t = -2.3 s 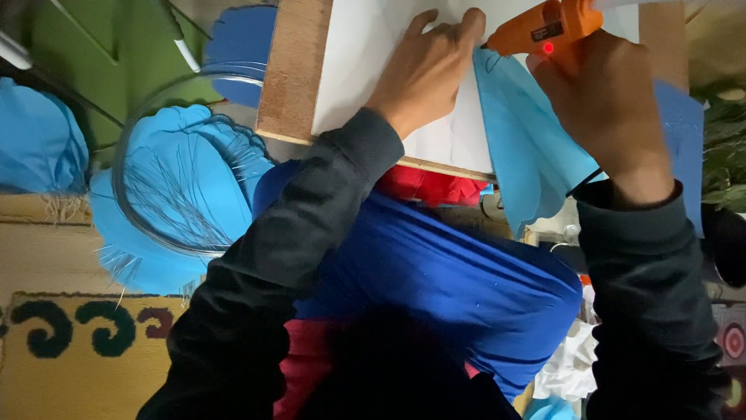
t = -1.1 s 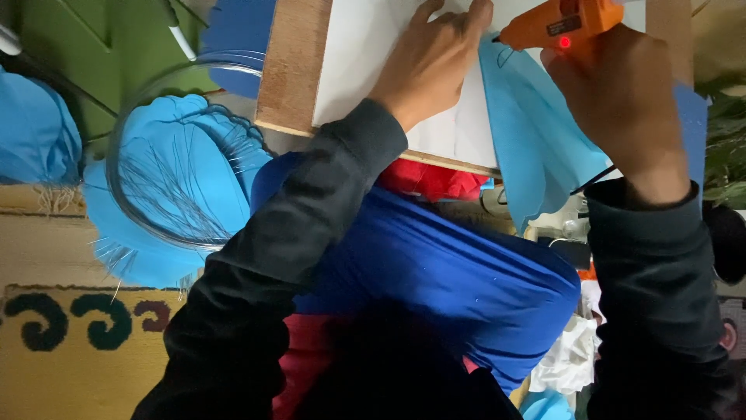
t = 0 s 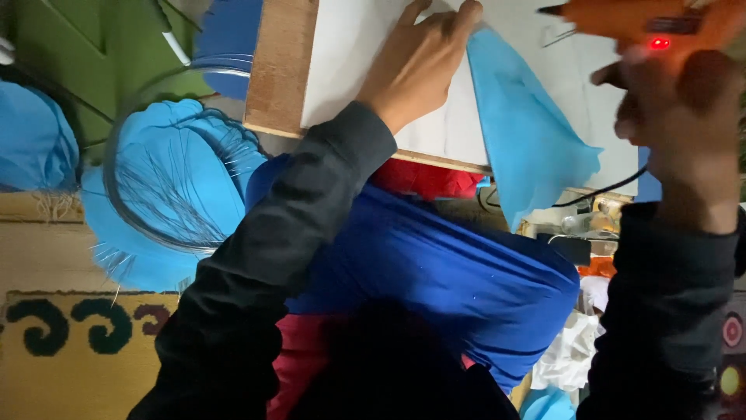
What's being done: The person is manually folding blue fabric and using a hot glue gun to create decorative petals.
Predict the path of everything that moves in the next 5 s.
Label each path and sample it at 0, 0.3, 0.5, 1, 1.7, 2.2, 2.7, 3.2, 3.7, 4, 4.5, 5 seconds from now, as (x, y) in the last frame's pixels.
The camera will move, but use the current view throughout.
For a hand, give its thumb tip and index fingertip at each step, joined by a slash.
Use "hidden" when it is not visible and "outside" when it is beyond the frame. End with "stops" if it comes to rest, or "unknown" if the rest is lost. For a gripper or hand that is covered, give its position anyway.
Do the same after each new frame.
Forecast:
orange hot glue gun: (653, 21) outside outside (716, 178) outside outside (712, 227) (724, 231) (728, 111) (653, 20) (577, 30) (569, 34)
light blue folded fabric petal cone: (525, 131) (527, 135) (541, 139) (541, 139) (541, 139) (541, 139) (541, 139) (541, 139) (541, 139) (524, 136) stops
left hand: (432, 50)/(475, 19) (441, 42)/(492, 14) (492, 27)/outside outside outside outside outside outside (580, 226)/(629, 199) (449, 63)/(472, 46) (449, 52)/(458, 44) (452, 52)/(452, 50)
right hand: (633, 48)/(620, 66) outside/(705, 120) (733, 157)/(716, 141) outside outside outside outside outside (697, 128)/(668, 117) (627, 43)/(614, 47) (558, 50)/(552, 71) (551, 56)/(548, 78)

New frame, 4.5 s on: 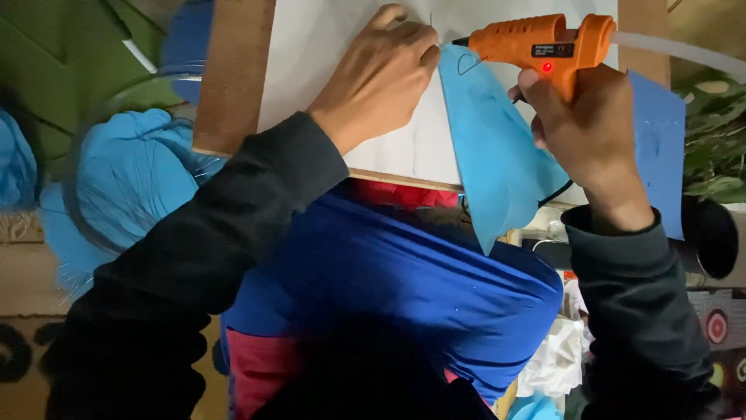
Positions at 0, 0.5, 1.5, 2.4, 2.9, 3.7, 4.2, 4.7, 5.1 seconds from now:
orange hot glue gun: (547, 45) (540, 49) (534, 50) (541, 58) (549, 64) (557, 78) (562, 81) (566, 84) (565, 89)
right hand: (527, 67)/(523, 88) (521, 73)/(519, 94) (518, 75)/(519, 97) (525, 83)/(549, 110) (534, 90)/(556, 110) (543, 101)/(561, 90) (547, 106)/(562, 84) (553, 109)/(562, 88) (553, 111)/(566, 93)

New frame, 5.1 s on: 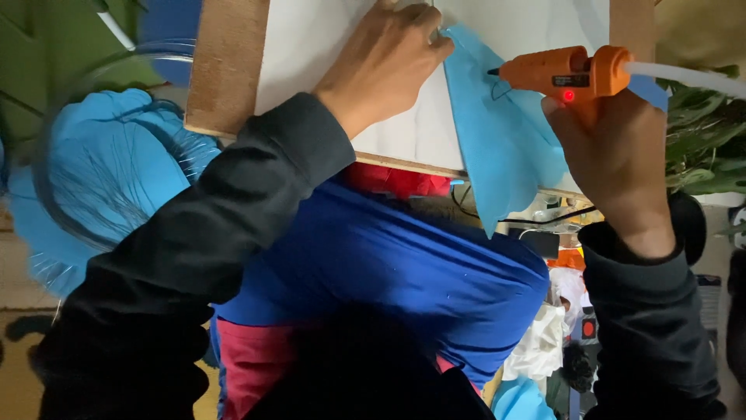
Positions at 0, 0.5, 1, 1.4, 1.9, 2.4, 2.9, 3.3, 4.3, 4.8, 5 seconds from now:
orange hot glue gun: (568, 75) (604, 92) outside (738, 146) (688, 125) stops
light blue folded fabric petal cone: (497, 134) (498, 134) (498, 133) (505, 132) (498, 133) (500, 132) (477, 139) (477, 142) (482, 154) (537, 152) (488, 129)
left hand: (415, 53)/(433, 51) (419, 49)/(432, 51) (412, 53)/(435, 48) (424, 46)/(455, 38) (417, 54)/(451, 41) (418, 57)/(445, 41) (416, 55)/(437, 44) (413, 57)/(437, 44) (460, 96)/(473, 58) (513, 180)/(540, 119) (486, 227)/(519, 210)
right hand: (556, 96)/(570, 78) (583, 112)/(571, 126) (737, 148)/(708, 119) (720, 158)/(706, 170) (656, 141)/(664, 165) (611, 177)/(623, 159) (491, 71)/(476, 36) (496, 76)/(463, 49) (506, 135)/(510, 93) (576, 41)/(553, 19) (498, 33)/(459, 9)

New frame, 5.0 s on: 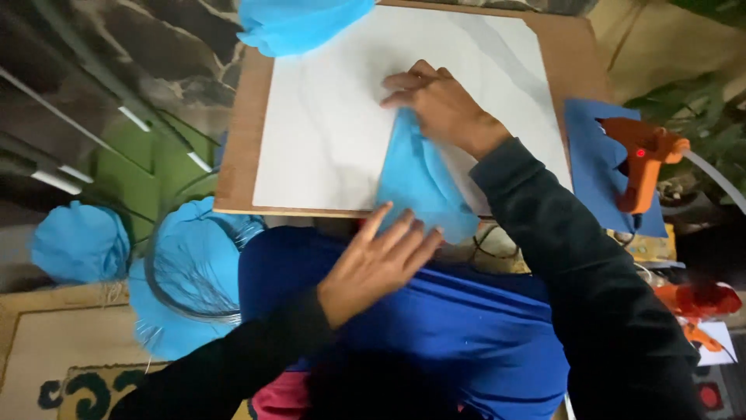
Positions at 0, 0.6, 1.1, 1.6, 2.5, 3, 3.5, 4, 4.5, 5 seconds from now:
light blue folded fabric petal cone: (417, 177) (337, 123) (328, 119) (323, 121) (322, 120) (323, 122) stops
left hand: (414, 251)/(436, 233) (289, 98)/(289, 83) (364, 182)/(366, 154) (362, 181)/(364, 156) (367, 180)/(374, 159) (373, 181)/(379, 161) (380, 184)/(388, 160) (389, 186)/(398, 160) (398, 184)/(410, 158) (401, 186)/(412, 158)
right hand: (425, 109)/(388, 102) (456, 135)/(433, 122) (393, 146)/(388, 150) (380, 145)/(382, 149) (385, 147)/(383, 150) (389, 146)/(388, 150) (399, 151)/(396, 150) (411, 151)/(409, 150) (419, 147)/(418, 149) (427, 148)/(425, 146)

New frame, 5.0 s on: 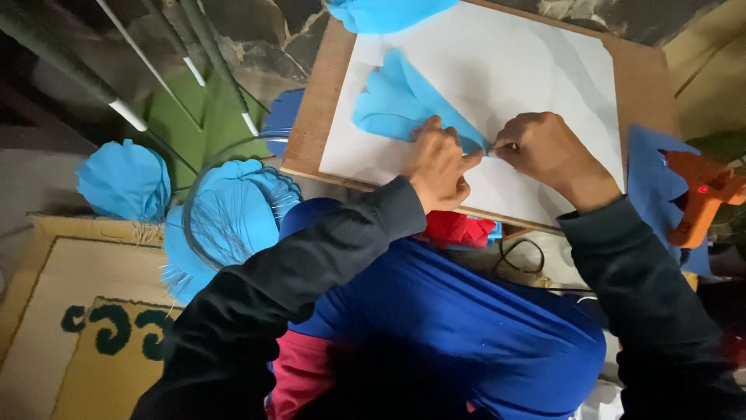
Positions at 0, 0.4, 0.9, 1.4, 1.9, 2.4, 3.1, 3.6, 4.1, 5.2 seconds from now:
light blue folded fabric petal cone: (406, 103) (411, 107) (408, 108) (408, 102) (412, 100) (419, 106) (424, 94) (421, 86) (410, 85) (411, 91)
left hand: (463, 180)/(477, 155) (461, 182)/(474, 146) (448, 184)/(455, 144) (473, 182)/(472, 148) (472, 181)/(473, 146) (476, 187)/(470, 145) (440, 138)/(452, 132) (427, 136)/(432, 130) (415, 148)/(421, 131) (430, 157)/(436, 145)
right hand: (498, 147)/(496, 145) (547, 134)/(548, 127) (516, 135)/(503, 136) (491, 146)/(493, 149) (504, 149)/(502, 152) (518, 126)/(505, 117) (510, 151)/(500, 143) (472, 135)/(462, 129) (442, 131)/(445, 129) (459, 141)/(458, 143)

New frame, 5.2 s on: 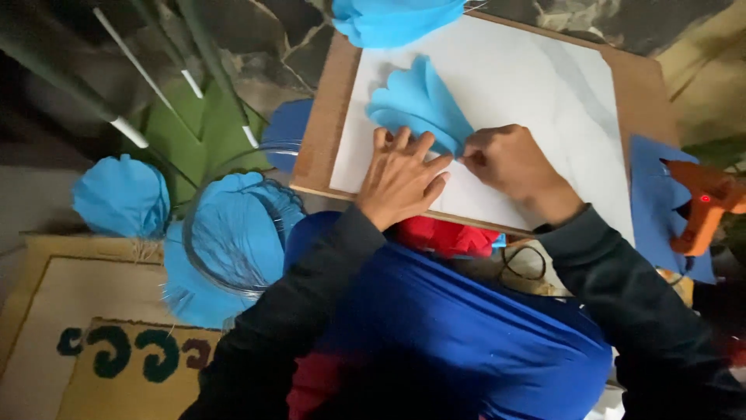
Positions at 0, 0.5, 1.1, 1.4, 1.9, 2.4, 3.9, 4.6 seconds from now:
light blue folded fabric petal cone: (421, 108) (439, 127) stops
left hand: (442, 174)/(447, 161) (442, 178)/(451, 164) (473, 300)/(467, 303) (485, 289)/(484, 303) (461, 240)/(463, 255) (459, 236)/(464, 246) (436, 324)/(435, 327) (461, 181)/(451, 184)
right hand: (467, 156)/(467, 158) (513, 200)/(506, 180) (467, 300)/(486, 269) (478, 298)/(512, 272) (464, 254)/(484, 216) (459, 252)/(454, 210) (436, 326)/(479, 280) (552, 240)/(542, 265)

